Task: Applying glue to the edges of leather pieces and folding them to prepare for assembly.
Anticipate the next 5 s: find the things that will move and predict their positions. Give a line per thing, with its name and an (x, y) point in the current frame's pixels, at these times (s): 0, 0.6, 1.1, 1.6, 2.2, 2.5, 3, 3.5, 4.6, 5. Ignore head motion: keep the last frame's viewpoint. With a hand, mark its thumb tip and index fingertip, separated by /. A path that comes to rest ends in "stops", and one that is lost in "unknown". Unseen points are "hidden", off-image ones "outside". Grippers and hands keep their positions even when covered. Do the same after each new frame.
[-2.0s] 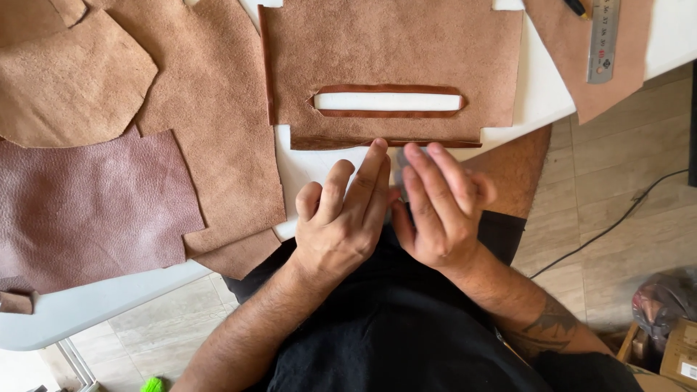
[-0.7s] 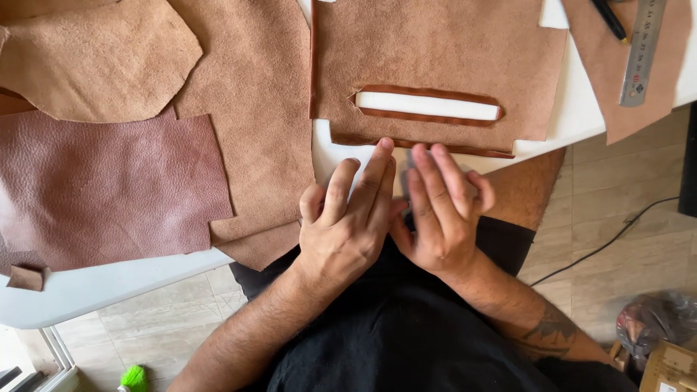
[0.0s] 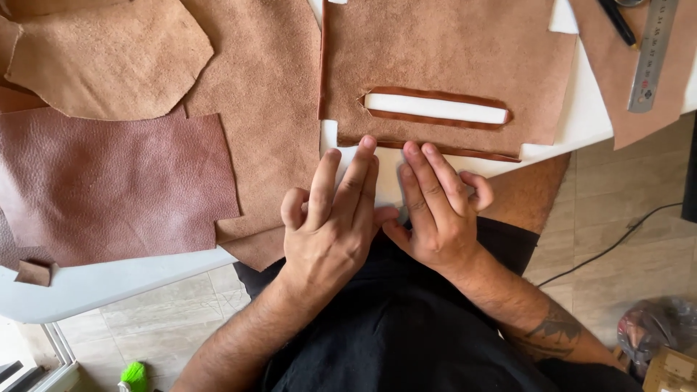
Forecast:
left hand: (396, 211)/(371, 156) (378, 204)/(369, 162) (376, 210)/(351, 156) (376, 203)/(350, 162) (354, 195)/(347, 172) (356, 196)/(341, 167) (358, 194)/(337, 167) (479, 218)/(488, 179) (430, 231)/(429, 207) (406, 205)/(424, 164)
right hand: (382, 208)/(400, 166) (360, 215)/(376, 162) (359, 215)/(376, 164) (353, 212)/(377, 167) (335, 217)/(359, 161) (334, 215)/(360, 163) (354, 233)/(374, 189) (467, 232)/(488, 196) (441, 240)/(470, 203) (395, 208)/(415, 164)

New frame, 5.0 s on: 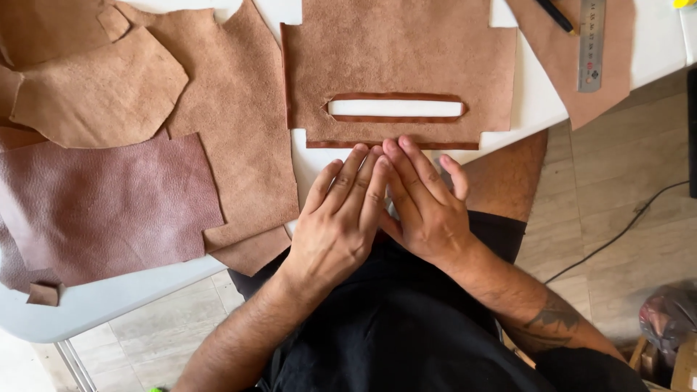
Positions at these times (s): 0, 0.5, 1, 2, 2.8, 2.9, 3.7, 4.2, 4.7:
tan leather panel with slot: (397, 69) (397, 69) (397, 69) (409, 83) (396, 48) stops
green glue tube: hidden outside outside outside outside outside (498, 215) (477, 222) (469, 203)
yellow glue cap: hidden outside outside outside outside (684, 3) (451, 251) (436, 255) (428, 234)
left hand: (374, 200)/(385, 161) (375, 209)/(343, 155) (364, 205)/(326, 155) (299, 82)/(288, 42) (336, 57)/(340, 78) (361, 146)/(352, 158) (312, 97)/(312, 90) (323, 77)/(326, 68) (312, 60)/(326, 53)
right hand: (369, 205)/(382, 162) (422, 211)/(453, 167) (486, 209)/(499, 166) (500, 124)/(527, 80) outside outside (512, 193)/(511, 189) (486, 211)/(492, 204) (482, 208)/(490, 202)

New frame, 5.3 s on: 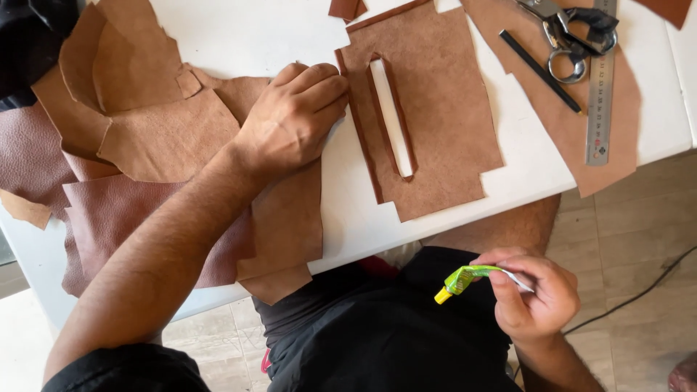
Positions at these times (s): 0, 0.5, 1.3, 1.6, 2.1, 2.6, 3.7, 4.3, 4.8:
tan leather panel with slot: (419, 110) (419, 110) (419, 110) (419, 110) (419, 110) (419, 110) (415, 121) (399, 124) (400, 127)
green glue tube: (481, 271) (481, 265) (488, 277) (491, 284) (505, 268) (489, 311) (564, 278) (524, 185) (505, 191)
yellow glue cap: (442, 295) (442, 289) (448, 300) (449, 306) (446, 269) hidden hidden hidden hidden
left hand: (339, 97)/(342, 100) (336, 85)/(346, 79) (363, 158)/(369, 153) (367, 184)/(374, 178) (447, 295)/(443, 262) (436, 311)/(440, 298) (388, 212)/(380, 198) (416, 237)/(416, 216) (418, 242)/(417, 219)
right hand: (494, 272)/(502, 267) (491, 265)/(500, 261) (500, 274)/(510, 271) (502, 282)/(511, 278) (493, 260)/(522, 259) (456, 291)/(448, 270) (525, 258)/(535, 245) (504, 177)/(500, 175) (484, 174)/(487, 172)

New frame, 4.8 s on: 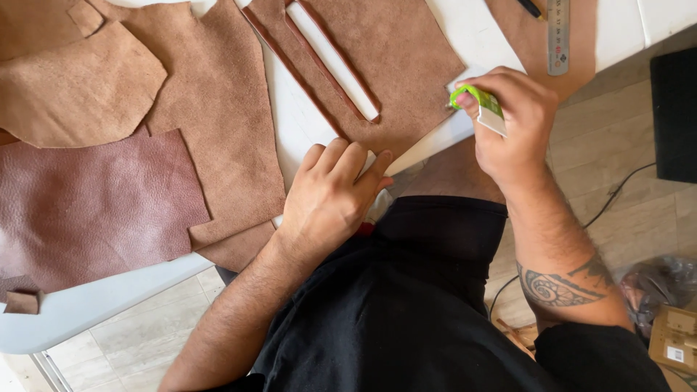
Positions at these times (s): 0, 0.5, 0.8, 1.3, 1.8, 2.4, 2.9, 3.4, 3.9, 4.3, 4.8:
tan leather panel with slot: (359, 49) (358, 49) (360, 53) (363, 51) (363, 52) (367, 56) (368, 59) (370, 61) (370, 65) (374, 67) (375, 70)
green glue tube: (480, 101) (499, 96) (488, 103) (478, 113) (489, 98) (456, 117) (478, 89) (439, 128) (420, 150) (428, 147) (428, 163)
left hand: (394, 178)/(390, 154) (391, 171)/(385, 157) (404, 137)/(409, 137) (412, 132)/(424, 128) (415, 129)/(435, 115) (388, 153)/(370, 164) (386, 153)/(375, 142) stops
right hand: (456, 90)/(458, 90) (476, 90)/(471, 91) (467, 96)/(464, 95) (447, 98)/(452, 96) (462, 92)/(460, 91) (442, 94)/(443, 95) (456, 86)/(461, 95) (418, 119)/(423, 120) (402, 133)/(408, 131) (411, 128)/(415, 130) (411, 138)/(415, 137)

